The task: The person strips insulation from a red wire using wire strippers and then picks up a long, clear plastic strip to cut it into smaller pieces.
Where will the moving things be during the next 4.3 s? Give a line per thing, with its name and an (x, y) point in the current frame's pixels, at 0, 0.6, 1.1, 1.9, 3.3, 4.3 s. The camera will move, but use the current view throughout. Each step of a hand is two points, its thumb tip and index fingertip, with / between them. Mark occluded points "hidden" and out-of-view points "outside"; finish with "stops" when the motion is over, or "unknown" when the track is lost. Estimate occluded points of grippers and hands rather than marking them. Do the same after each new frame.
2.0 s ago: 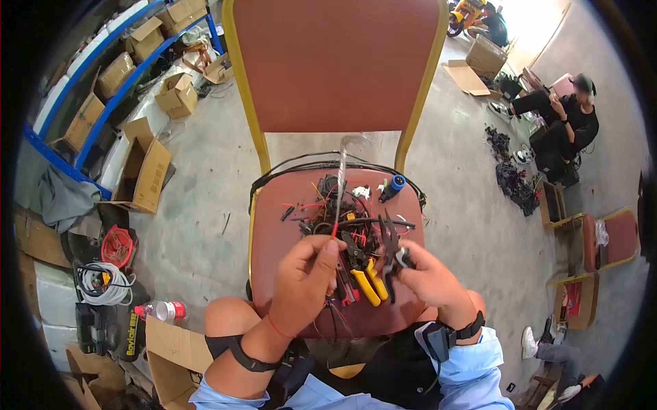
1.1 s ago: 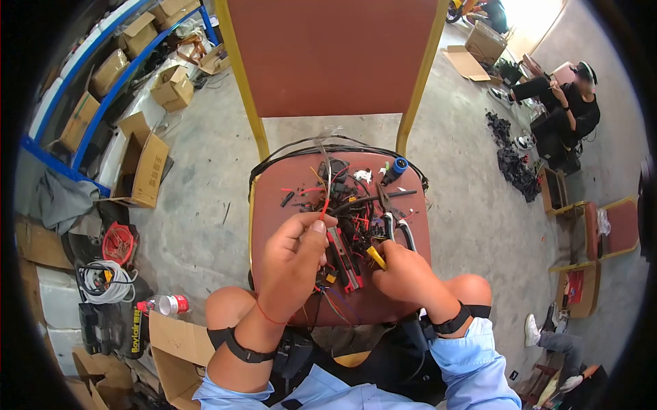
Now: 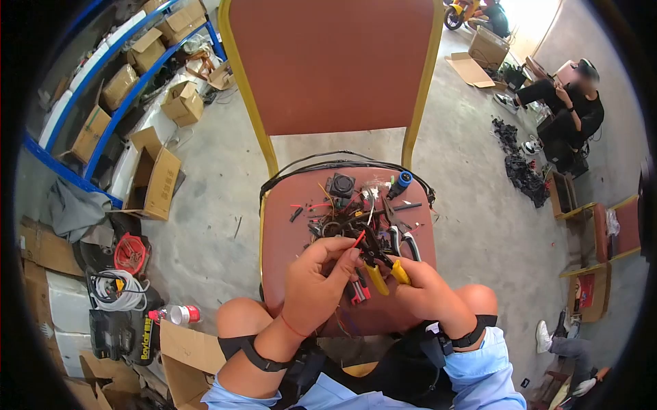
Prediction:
red wire with exposed silver strands: (360, 238) (362, 238) (362, 235) (373, 243) stops
left hand: (355, 255)/(354, 243) (354, 254)/(351, 246) (354, 254)/(350, 247) (360, 266)/(358, 258) (360, 262)/(365, 261) (365, 263)/(365, 259)
right hand: (394, 287)/(374, 259) (393, 288)/(377, 249) (388, 283)/(378, 248) (384, 280)/(382, 257) (379, 279)/(374, 253) (386, 280)/(379, 253)

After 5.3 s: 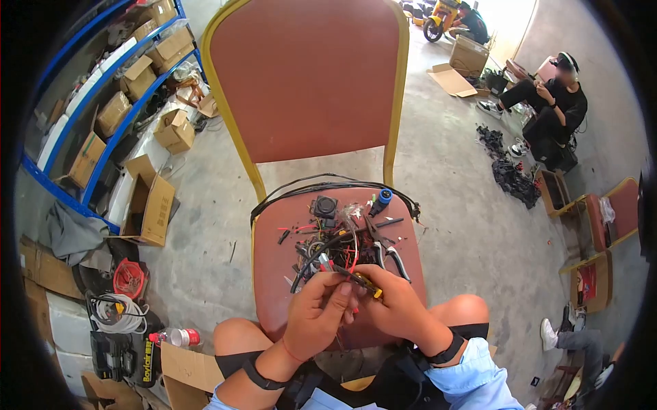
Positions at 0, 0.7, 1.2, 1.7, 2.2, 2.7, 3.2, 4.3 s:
left hand: (347, 289)/(351, 279) (345, 302)/(348, 295) (350, 294)/(356, 288) (348, 292)/(354, 285) (345, 291)/(344, 285) (348, 288)/(346, 282) (346, 290)/(344, 280) (349, 294)/(348, 285)
right hand: (360, 294)/(356, 268) (347, 300)/(341, 280) (347, 288)/(341, 270) (348, 284)/(343, 267) (349, 291)/(341, 269) (350, 294)/(343, 279) (355, 294)/(347, 271) (354, 296)/(350, 280)

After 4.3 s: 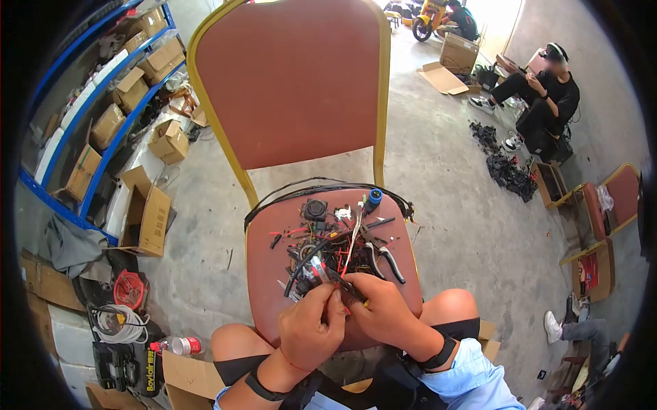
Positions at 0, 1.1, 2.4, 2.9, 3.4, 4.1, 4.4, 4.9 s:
red wire with exposed silver strands: (345, 270) (331, 285) (338, 280) (338, 278) (338, 283) (337, 279) (339, 286) (349, 295)
yellow-handled wire strippers: (355, 293) (343, 299) (343, 297) (344, 298) (346, 298) (351, 293) (358, 285) (381, 251)
left hand: (337, 294)/(336, 285) (322, 317)/(321, 309) (326, 304)/(323, 293) (326, 301)/(321, 290) (323, 305)/(324, 294) (323, 313)/(328, 303) (324, 318)/(332, 308) (331, 327)/(338, 316)
right hand: (344, 296)/(339, 280) (341, 308)/(328, 290) (337, 308)/(332, 293) (338, 306)/(332, 293) (340, 306)/(330, 291) (334, 297)/(333, 285) (339, 286)/(341, 278) (361, 256)/(360, 253)

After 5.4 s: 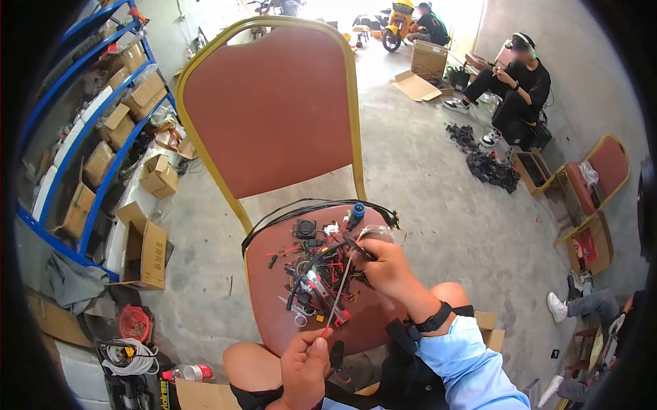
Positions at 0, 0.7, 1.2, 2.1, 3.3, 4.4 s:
red wire with exposed silver strands: (336, 303) (320, 338) (298, 397) (294, 269) (305, 264) (325, 269)
yellow-handled wire strippers: (365, 254) (350, 259) (395, 228) (358, 275) (343, 281) (345, 283)
left hand: (322, 339)/(326, 328) (305, 379)/(313, 371) outside/(280, 408) (285, 289)/(298, 274) (298, 288)/(305, 275) (316, 290)/(323, 280)
right hand: (353, 254)/(353, 251) (340, 261)/(341, 261) (378, 218)/(374, 228) (341, 272)/(336, 250) (333, 291)/(323, 282) (338, 293)/(330, 284)

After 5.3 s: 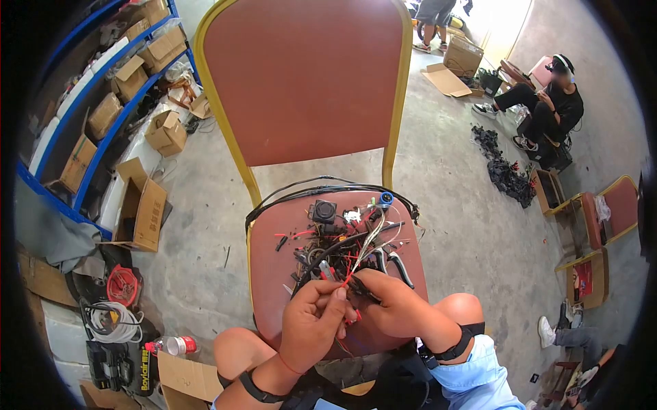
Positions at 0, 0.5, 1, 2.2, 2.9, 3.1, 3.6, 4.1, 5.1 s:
right hand: (366, 305)/(347, 284) (368, 305)/(347, 284) (364, 304)/(349, 292) (356, 301)/(353, 288) (357, 301)/(345, 281) (353, 302)/(342, 281) (354, 305)/(341, 284) (355, 301)/(349, 287) (361, 305)/(352, 286)

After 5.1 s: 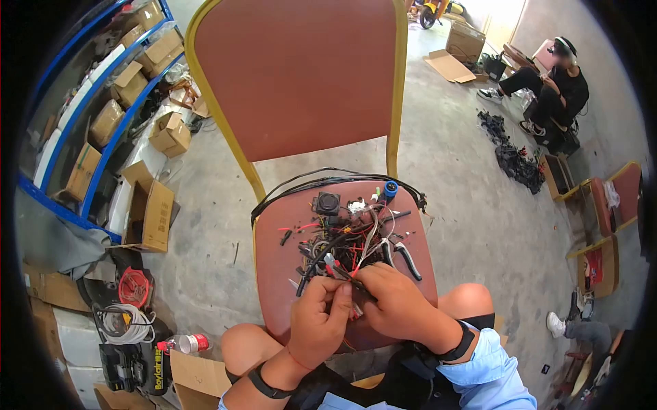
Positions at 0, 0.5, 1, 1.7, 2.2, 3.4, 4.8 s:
red wire with exposed silver strands: (357, 266) (357, 267) (363, 266) (369, 277) (346, 259) (349, 271) (314, 250)
yellow-handled wire strippers: (361, 289) (362, 289) (367, 290) (419, 243) (436, 228) (369, 288) (394, 265)
left hand: (348, 289)/(346, 291) (348, 289)/(346, 289) (345, 296)/(349, 287) (340, 309)/(347, 296) (323, 291)/(331, 283) (344, 303)/(345, 299) (305, 271)/(318, 270)
right hand: (365, 299)/(354, 280) (366, 298)/(354, 280) (362, 297)/(352, 281) (408, 235)/(402, 226) (425, 224)/(421, 205) (349, 282)/(342, 279) (392, 285)/(371, 245)

